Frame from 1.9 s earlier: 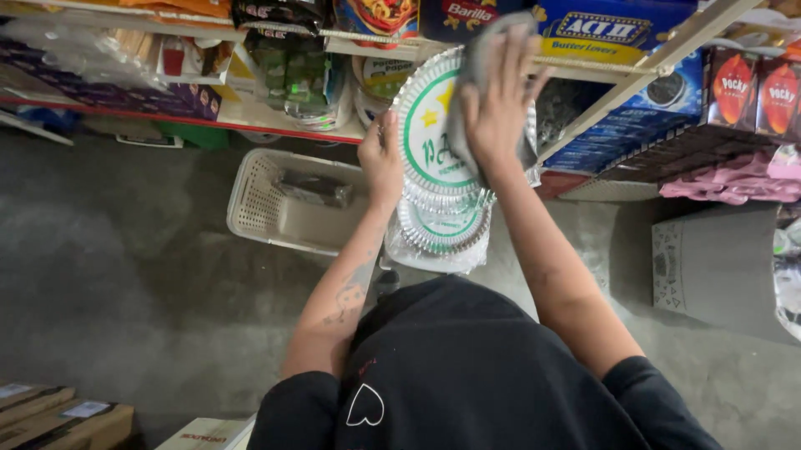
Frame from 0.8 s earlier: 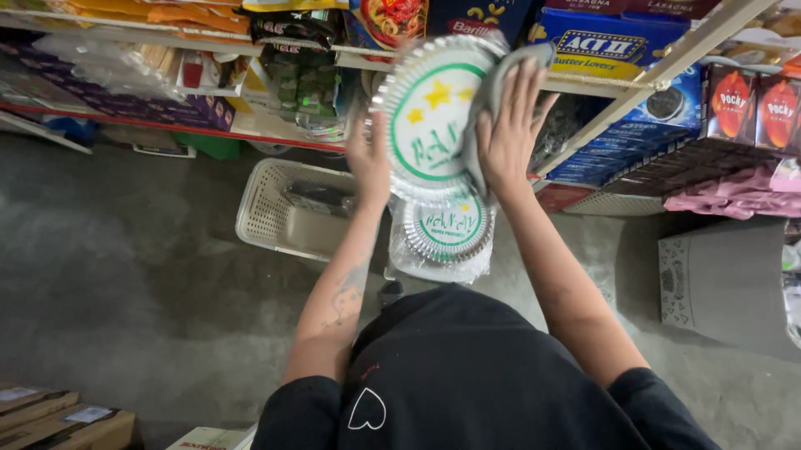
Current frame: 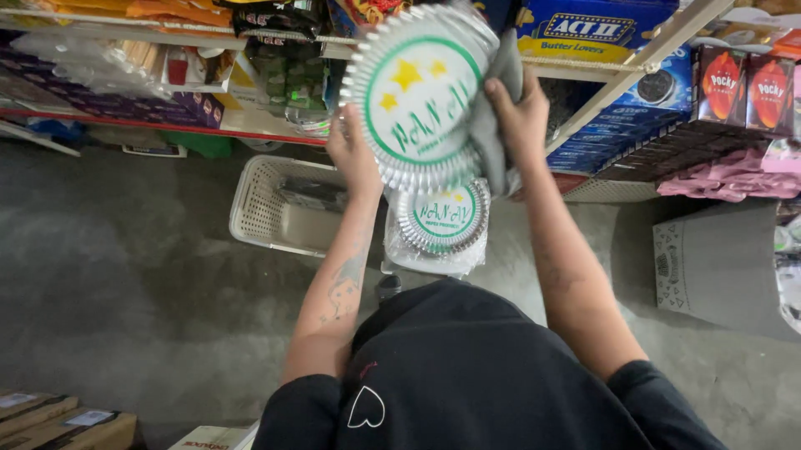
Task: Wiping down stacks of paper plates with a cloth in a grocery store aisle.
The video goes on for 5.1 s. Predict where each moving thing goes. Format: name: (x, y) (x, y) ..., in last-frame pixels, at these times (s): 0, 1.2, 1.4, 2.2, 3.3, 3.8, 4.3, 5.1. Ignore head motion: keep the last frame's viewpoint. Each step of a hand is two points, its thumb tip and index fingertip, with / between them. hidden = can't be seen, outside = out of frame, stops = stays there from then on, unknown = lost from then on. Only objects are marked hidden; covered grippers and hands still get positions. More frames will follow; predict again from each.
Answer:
gray cloth: (492, 119) (416, 144) (491, 92) (433, 95) (410, 136) (490, 129) (435, 168) (503, 171)
wrapped pack of silver paper plates: (419, 100) (421, 91) (444, 106) (484, 152) (439, 105) (427, 127) (443, 144) (451, 158)
left hand: (348, 110)/(358, 106) (338, 105)/(355, 98) (366, 105)/(385, 111) (416, 151)/(424, 157) (356, 100)/(374, 109) (369, 119)/(334, 98) (422, 189)/(421, 162) (436, 142)/(410, 126)
right hand: (485, 84)/(499, 75) (410, 177)/(401, 138) (474, 102)/(497, 60) (406, 136)/(418, 79) (392, 174)/(389, 137) (483, 110)/(496, 91) (436, 184)/(435, 141) (491, 160)/(504, 137)

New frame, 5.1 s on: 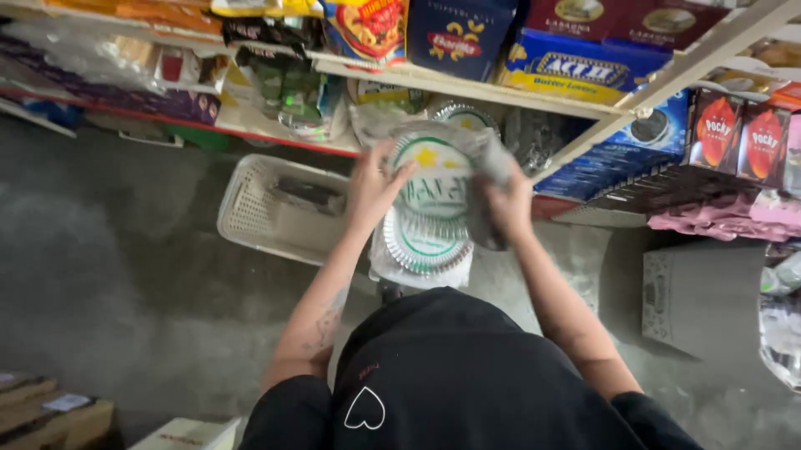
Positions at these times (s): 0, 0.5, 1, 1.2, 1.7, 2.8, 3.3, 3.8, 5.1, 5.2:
gray cloth: (488, 194) (461, 122) (507, 80) (412, 135) (534, 151) (431, 146) (426, 157) (440, 147) (432, 157) (451, 151)
wrapped pack of silver paper plates: (436, 179) (443, 175) (448, 133) (459, 98) (470, 126) (474, 118) (476, 130) (480, 133) (467, 125) (455, 129)
left hand: (418, 163)/(394, 145) (414, 144)/(409, 139) (396, 103)/(401, 122) (383, 64)/(399, 76) (397, 113)/(386, 65) (390, 96)/(406, 102) (394, 102)/(412, 110) (408, 106)/(413, 108) (387, 114)/(401, 127) (373, 114)/(378, 141)
right hand: (477, 182)/(491, 160) (421, 160)/(460, 105) (463, 100)/(516, 59) (384, 175)/(397, 125) (550, 110)/(559, 111) (403, 194)/(404, 146) (403, 201)/(407, 161) (407, 180)/(421, 135) (402, 191)/(404, 146) (439, 179)/(432, 154)

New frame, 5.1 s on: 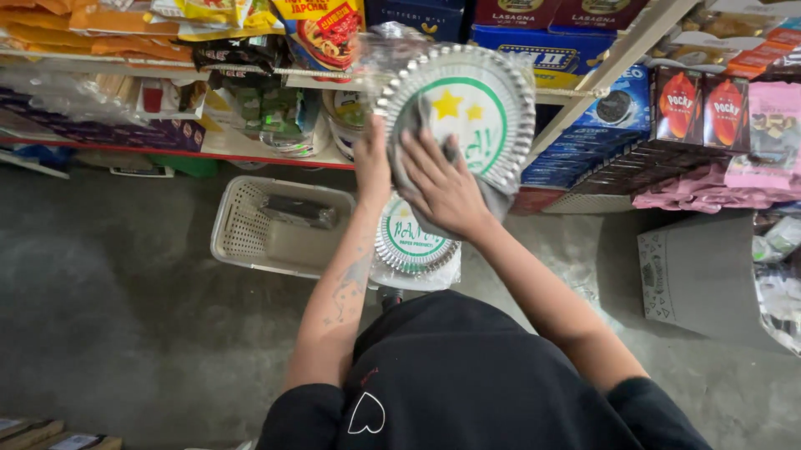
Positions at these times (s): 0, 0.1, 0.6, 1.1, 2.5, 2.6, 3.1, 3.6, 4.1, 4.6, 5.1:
gray cloth: (425, 156) (443, 149) (451, 111) (458, 146) (474, 176) (471, 175) (481, 185) (442, 229) (503, 109) (499, 100) (455, 108)
wrapped pack of silver paper plates: (456, 122) (445, 127) (458, 149) (438, 131) (447, 146) (444, 150) (447, 133) stops
wrapped pack of silver paper plates: (416, 238) (416, 238) (416, 238) (416, 238) (416, 238) (416, 238) (416, 238) (430, 225) (452, 168) (457, 148) (466, 147)
left hand: (377, 120)/(391, 132) (363, 121)/(371, 147) (389, 135)/(386, 162) (357, 111)/(373, 119) (427, 165)/(423, 147) (424, 163)/(418, 142) (397, 201)/(376, 189) (395, 218)/(393, 228) (424, 192)/(417, 156) (398, 145)/(404, 138) (409, 142)/(407, 155)
right hand: (399, 192)/(397, 149) (434, 177)/(425, 154) (429, 111)/(435, 68) (451, 160)/(448, 132) (484, 161)/(486, 144) (482, 154)/(483, 143) (485, 179)/(486, 164) (430, 250)/(441, 223) (464, 135)/(496, 101) (458, 129)/(503, 87) (431, 127)/(430, 103)

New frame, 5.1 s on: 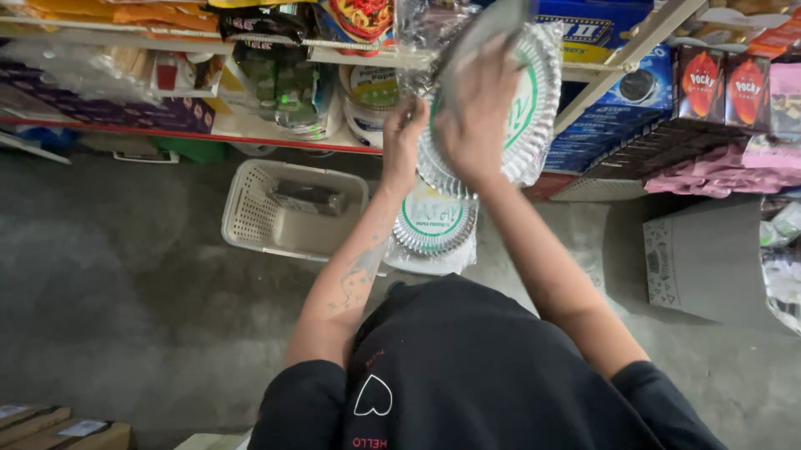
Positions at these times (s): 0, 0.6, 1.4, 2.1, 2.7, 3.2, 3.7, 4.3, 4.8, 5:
gray cloth: (476, 69) (464, 101) (439, 75) (439, 76) (477, 106) (445, 126) (429, 127) (407, 118) (419, 138) (464, 120)
wrapped pack of silver paper plates: (488, 110) (468, 155) (463, 125) (446, 127) (423, 121) (397, 108) (390, 103) (459, 126) (443, 126) (422, 137)
left hand: (428, 105)/(425, 119) (417, 135)/(415, 145) (397, 118)/(394, 149) (376, 125)/(383, 145) (361, 109)/(367, 129) (324, 107)/(340, 117) (370, 97)/(379, 104) (404, 153)/(408, 137) (396, 150)/(400, 154) (398, 148)/(402, 146)
right hand: (450, 90)/(449, 65) (439, 128)/(464, 78) (456, 116)/(420, 63) (423, 121)/(422, 70) (464, 93)/(505, 49) (428, 131)/(431, 93) (443, 145)/(441, 129) (398, 140)/(404, 80) (411, 158)/(410, 106) (458, 101)/(479, 58)

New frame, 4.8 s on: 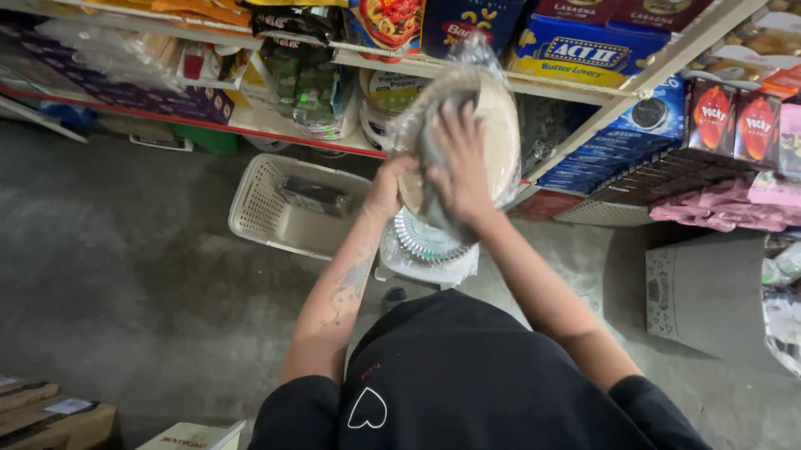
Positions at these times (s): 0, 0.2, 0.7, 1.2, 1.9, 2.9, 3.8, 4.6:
gray cloth: (441, 150) (484, 136) (536, 169) (564, 139) (511, 116) (518, 130) (527, 103) (471, 133)
wrapped pack of silver paper plates: (461, 140) (440, 149) (470, 120) (457, 147) (480, 143) (482, 116) (492, 147) (497, 148)
left hand: (413, 159)/(416, 164) (416, 158)/(420, 155) (431, 128)/(384, 82) (405, 125)/(401, 148) (416, 120)/(422, 150) (410, 105)/(423, 115) (425, 120)/(430, 156) (424, 126)/(440, 143)
right hand: (431, 168)/(435, 118) (482, 117)/(504, 78) (536, 132)/(555, 113) (571, 120)/(597, 106) (517, 84)/(536, 63) (504, 120)/(528, 81) (515, 105)/(536, 56) (447, 151)/(451, 111)

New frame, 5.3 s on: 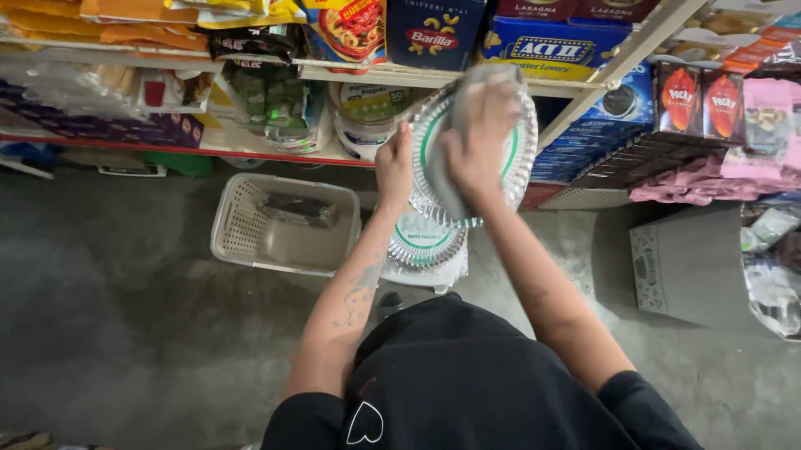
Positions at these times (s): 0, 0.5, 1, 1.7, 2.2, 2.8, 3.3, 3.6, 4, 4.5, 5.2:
gray cloth: (466, 131) (431, 162) (436, 137) (502, 136) (502, 131) (497, 111) (517, 139) (515, 158) (452, 189) (459, 110) (517, 165)
wrapped pack of silver paper plates: (473, 150) (465, 125) (488, 134) (457, 113) (449, 111) (482, 133) (458, 123) (448, 133) (426, 145) (440, 164) (451, 140)
left hand: (403, 126)/(402, 157) (392, 109)/(406, 120) (398, 119)/(414, 115) (373, 108)/(397, 111) (369, 116)/(395, 121) (413, 116)/(412, 150) (379, 108)/(384, 140) (386, 114)/(361, 101) (402, 164)/(407, 157) (420, 191)/(420, 158) (410, 139)/(358, 95)
right hand: (450, 133)/(478, 85) (409, 176)/(410, 138) (411, 145)/(416, 103) (475, 135)/(519, 98) (504, 111)/(547, 88) (490, 90)/(535, 56) (524, 99)/(530, 89) (509, 130)/(516, 117) (467, 177)/(466, 151) (456, 102)/(457, 61) (514, 136)/(523, 130)

